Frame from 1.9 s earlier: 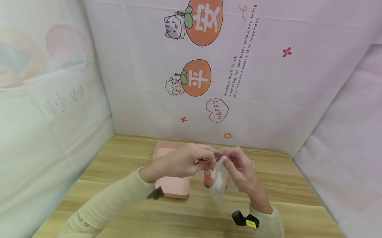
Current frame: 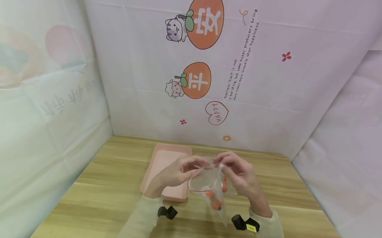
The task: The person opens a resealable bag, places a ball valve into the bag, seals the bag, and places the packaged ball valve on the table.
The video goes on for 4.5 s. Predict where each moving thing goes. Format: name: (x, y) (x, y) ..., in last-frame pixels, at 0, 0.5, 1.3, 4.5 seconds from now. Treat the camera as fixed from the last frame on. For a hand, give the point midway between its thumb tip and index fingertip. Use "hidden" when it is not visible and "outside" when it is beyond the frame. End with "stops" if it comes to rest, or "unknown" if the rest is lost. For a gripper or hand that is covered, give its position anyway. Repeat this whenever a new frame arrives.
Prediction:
clear resealable bag: (210, 188) (210, 187) (201, 184) (198, 181)
white ball valve with orange handle: (213, 200) (213, 198) (197, 198) (190, 194)
left hand: (208, 169) (209, 171) (201, 160) (190, 162)

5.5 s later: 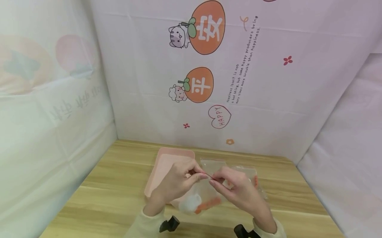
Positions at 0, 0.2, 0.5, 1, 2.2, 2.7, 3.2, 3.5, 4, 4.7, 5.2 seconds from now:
clear resealable bag: (202, 194) (203, 197) (203, 196) (206, 199) (206, 194) (206, 197) (206, 199) stops
white ball valve with orange handle: (196, 204) (198, 210) (198, 208) (205, 211) (202, 206) (202, 209) (202, 211) (203, 210) (203, 210) (207, 209) (208, 210)
left hand: (209, 178) (210, 178) (211, 179) (213, 182) (214, 177) (214, 178) (215, 180) stops

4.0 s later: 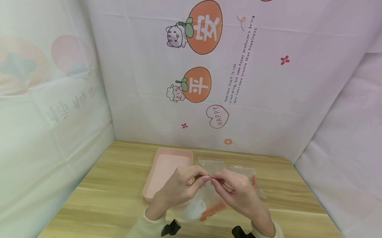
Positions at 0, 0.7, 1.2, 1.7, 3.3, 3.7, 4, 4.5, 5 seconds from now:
clear resealable bag: (204, 198) (206, 198) (206, 198) (205, 199) (199, 194) (198, 193) (197, 191) (194, 189) (193, 188)
white ball valve with orange handle: (201, 210) (205, 209) (206, 210) (203, 210) (195, 206) (194, 204) (193, 204) (191, 201) (189, 201)
left hand: (213, 181) (214, 181) (214, 181) (213, 180) (204, 174) unknown

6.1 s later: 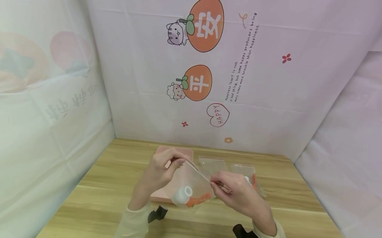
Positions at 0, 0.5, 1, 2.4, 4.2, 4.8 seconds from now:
clear resealable bag: (192, 184) (191, 182) (189, 182) (187, 181) (208, 210) (216, 221)
white ball valve with orange handle: (187, 196) (187, 195) (185, 195) (181, 193) (207, 218) (218, 234)
left hand: (189, 162) (186, 161) (184, 159) (178, 157) (198, 194) (202, 200)
right hand: (215, 185) (217, 184) (217, 185) (217, 186) (241, 200) (244, 202)

